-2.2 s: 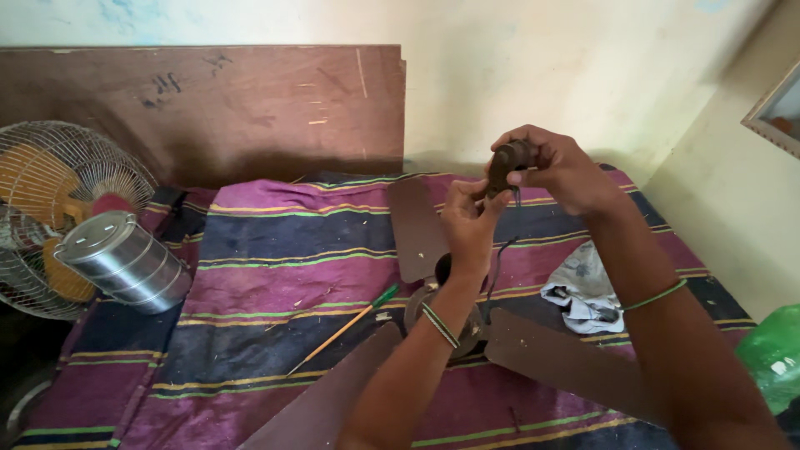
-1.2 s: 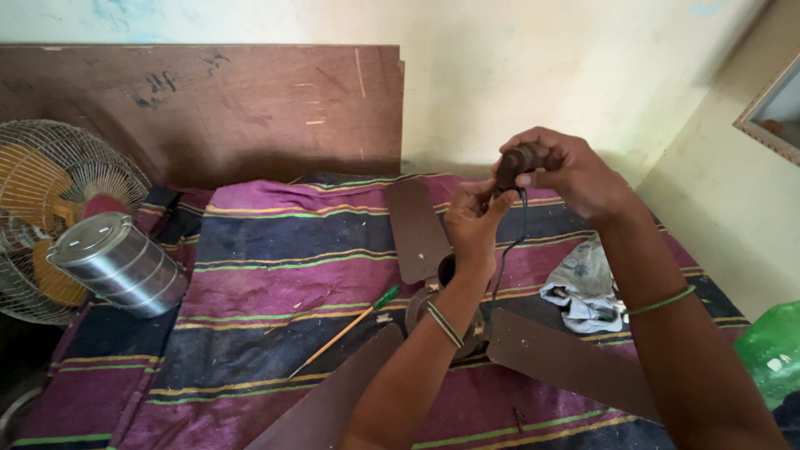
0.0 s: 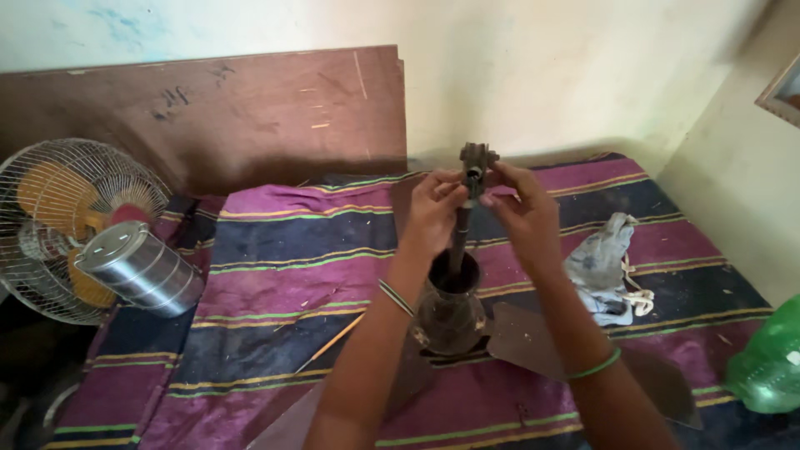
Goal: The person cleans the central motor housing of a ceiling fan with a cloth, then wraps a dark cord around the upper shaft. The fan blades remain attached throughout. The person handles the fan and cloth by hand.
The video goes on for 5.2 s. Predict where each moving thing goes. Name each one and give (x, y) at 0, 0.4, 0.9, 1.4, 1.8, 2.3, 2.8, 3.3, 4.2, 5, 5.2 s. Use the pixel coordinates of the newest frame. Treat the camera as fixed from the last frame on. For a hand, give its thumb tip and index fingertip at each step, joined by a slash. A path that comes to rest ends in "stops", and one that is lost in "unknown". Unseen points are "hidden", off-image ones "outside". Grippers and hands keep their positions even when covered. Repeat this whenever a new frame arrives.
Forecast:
brown ceiling fan with downrod: (449, 315) (462, 317) (471, 316) (468, 314) (469, 313) (466, 313) (427, 311) (397, 303) (392, 296) (397, 301) (403, 306)
dark fan hanger shackle: (475, 161) (478, 162) (474, 161) (449, 150) (453, 149) (465, 160) (472, 171) (479, 171) stops
left hand: (462, 189)/(459, 177) (462, 187)/(463, 180) (460, 188)/(460, 183) (439, 174)/(453, 156) (444, 177)/(454, 152) (452, 185)/(456, 177) (456, 197)/(455, 188) (466, 195)/(465, 194) (467, 202)/(463, 191) (462, 198)/(464, 184) (471, 196)/(481, 181)
right hand: (486, 197)/(494, 165) (482, 199)/(494, 181) (481, 195)/(494, 179) (452, 182)/(472, 169) (454, 182)/(475, 171) (466, 193)/(484, 177) (468, 204)/(474, 185) (452, 186)/(476, 181) (479, 194)/(470, 189) (468, 197)/(469, 185) (472, 189)/(484, 186)

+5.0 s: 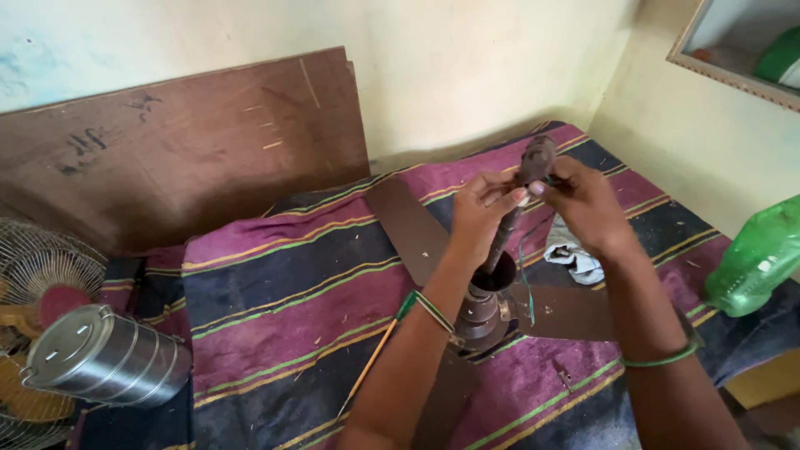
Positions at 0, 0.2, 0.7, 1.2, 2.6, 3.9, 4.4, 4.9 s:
brown ceiling fan with downrod: (478, 315) (481, 318) (498, 321) (519, 324) (544, 326) (552, 328) (521, 327) (505, 331)
dark fan hanger shackle: (536, 161) (532, 157) (534, 156) (531, 164) (538, 158) (547, 157) (554, 154) (569, 149)
left hand: (520, 193)/(513, 178) (525, 190)/(525, 172) (518, 185)/(522, 178) (521, 190)/(522, 180) (554, 184)/(532, 182) (549, 184)/(533, 183) (560, 178)/(539, 180) (565, 182)/(548, 169)
right hand: (533, 191)/(529, 179) (532, 183)/(542, 176) (533, 182)/(536, 169) (523, 187)/(540, 171) (552, 177)/(539, 168) (564, 176)/(551, 159) (546, 170)/(559, 157) (568, 165)/(568, 156)

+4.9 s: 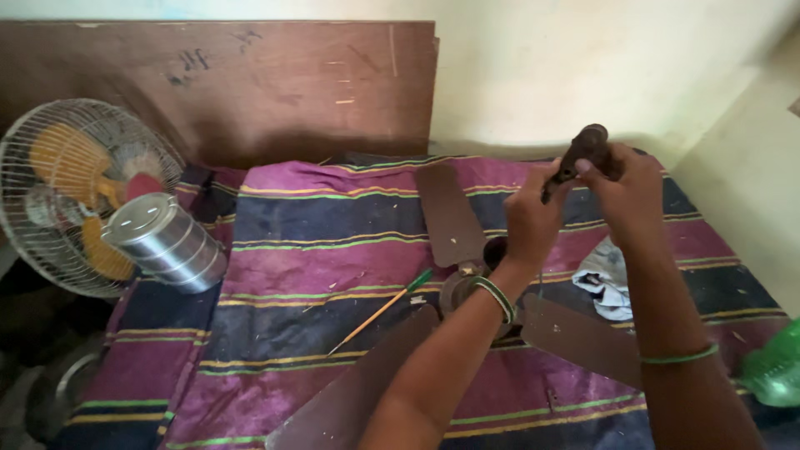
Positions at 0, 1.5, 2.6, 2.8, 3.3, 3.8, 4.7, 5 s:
brown ceiling fan with downrod: (478, 300) (527, 307) (542, 308) (542, 311) (528, 303) (520, 300) (514, 304) (506, 305)
dark fan hanger shackle: (585, 150) (559, 152) (568, 154) (570, 155) (579, 152) (587, 154) (568, 165) (564, 163)
small metal bolt: (551, 399) (551, 399) (551, 399) (551, 399) (551, 399) (551, 399) (535, 359) hidden
left hand: (572, 180)/(560, 164) (539, 175)/(552, 160) (544, 178)/(555, 162) (549, 183)/(559, 164) (558, 183)/(558, 168) (571, 189)/(571, 173) (554, 194)/(554, 183) (550, 191)/(549, 180)
right hand: (581, 166)/(585, 159) (583, 190)/(589, 161) (575, 187)/(592, 170) (574, 187)/(590, 170) (575, 180)/(586, 158) (562, 338)/(566, 330) (545, 337)/(537, 338) (558, 250)/(557, 258)

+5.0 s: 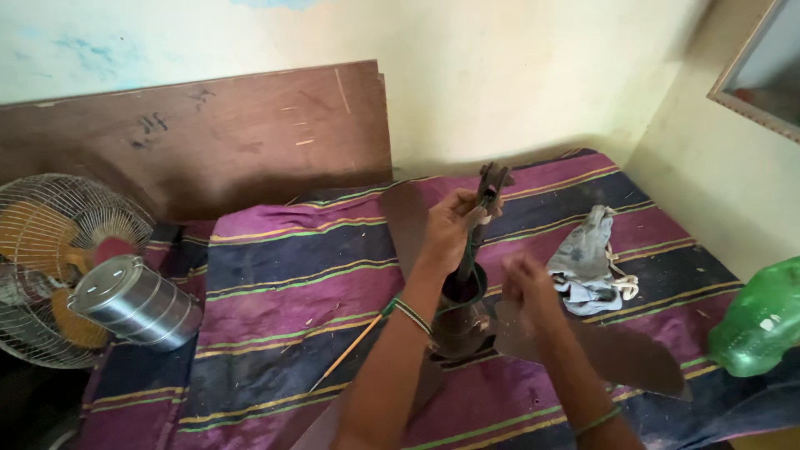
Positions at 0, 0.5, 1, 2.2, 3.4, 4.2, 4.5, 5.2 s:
brown ceiling fan with downrod: (459, 325) (440, 330) (441, 323) (476, 325) (478, 328) (472, 322) (467, 322) (456, 317)
dark fan hanger shackle: (492, 183) (495, 183) (499, 178) (490, 188) (493, 168) (493, 177) (496, 176) (507, 170)
left hand: (484, 210)/(483, 199) (482, 212)/(485, 200) (487, 213)/(487, 193) (481, 210)/(473, 180) (488, 212)/(488, 192) (486, 210)/(478, 185) (492, 212)/(480, 190) (502, 202)/(487, 188)
right hand: (507, 263)/(509, 270) (490, 209)/(498, 194) (492, 200)/(497, 203) (490, 192)/(491, 164) (487, 167)/(492, 175) (491, 197)/(497, 195) (508, 187)/(495, 194) (524, 174)/(505, 178)

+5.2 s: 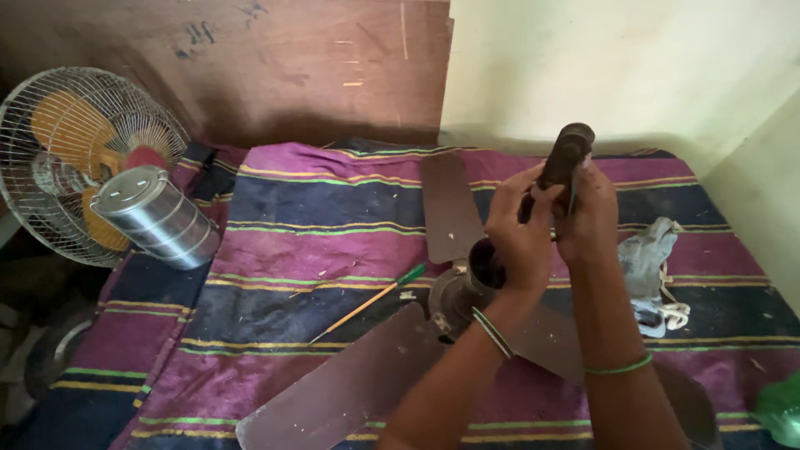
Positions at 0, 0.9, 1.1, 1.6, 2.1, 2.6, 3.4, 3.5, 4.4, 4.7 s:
dark fan hanger shackle: (568, 153) (566, 155) (562, 152) (595, 151) (657, 154) (659, 160) (585, 128) (582, 128) (590, 146) (588, 148)
left hand: (554, 187)/(540, 167) (554, 183)/(542, 168) (553, 185)/(540, 159) (543, 186)/(560, 137) (558, 192)/(563, 173) (566, 179)/(555, 167) (552, 179)/(547, 148) (554, 178)/(547, 145) (559, 189)/(549, 160) (555, 186)/(550, 164)
right hand: (587, 160)/(562, 161) (592, 160)/(562, 161) (584, 166)/(565, 166) (580, 156)/(583, 155) (670, 156)/(632, 181) (664, 159)/(626, 174) (586, 146)/(573, 149) (584, 147)/(570, 149) (591, 162)/(570, 151) (586, 168)/(571, 155)

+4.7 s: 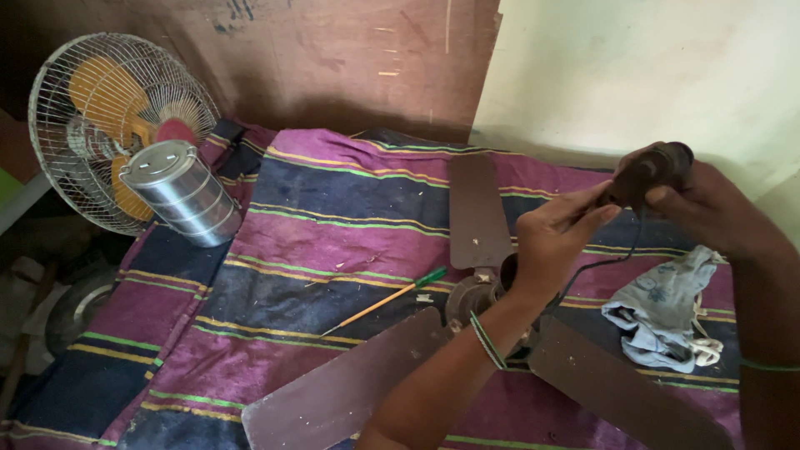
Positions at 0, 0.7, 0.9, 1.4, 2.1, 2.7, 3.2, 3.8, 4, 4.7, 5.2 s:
brown ceiling fan with downrod: (488, 315) (486, 316) (488, 318) (507, 323) (539, 339) (553, 344) (549, 343) (539, 344) stops
dark fan hanger shackle: (650, 172) (651, 171) (652, 174) (636, 175) (618, 169) (609, 181) (614, 174) (621, 174) stops
left hand: (611, 213)/(607, 187) (612, 210)/(610, 189) (615, 209)/(610, 184) (610, 208)/(604, 186) (607, 206)/(601, 181) (585, 211)/(591, 198) (588, 207)/(595, 191) (592, 205)/(585, 198) (597, 208)/(591, 201) (603, 214)/(598, 196) (606, 212)/(599, 193)
right hand: (646, 195)/(628, 177) (649, 190)/(629, 175) (648, 190)/(631, 179) (634, 204)/(620, 181) (618, 203)/(617, 199) (617, 215)/(629, 201) (617, 207)/(615, 186) (618, 208)/(611, 196) (612, 209)/(612, 203) (618, 201)/(609, 198) (616, 201)/(617, 194)

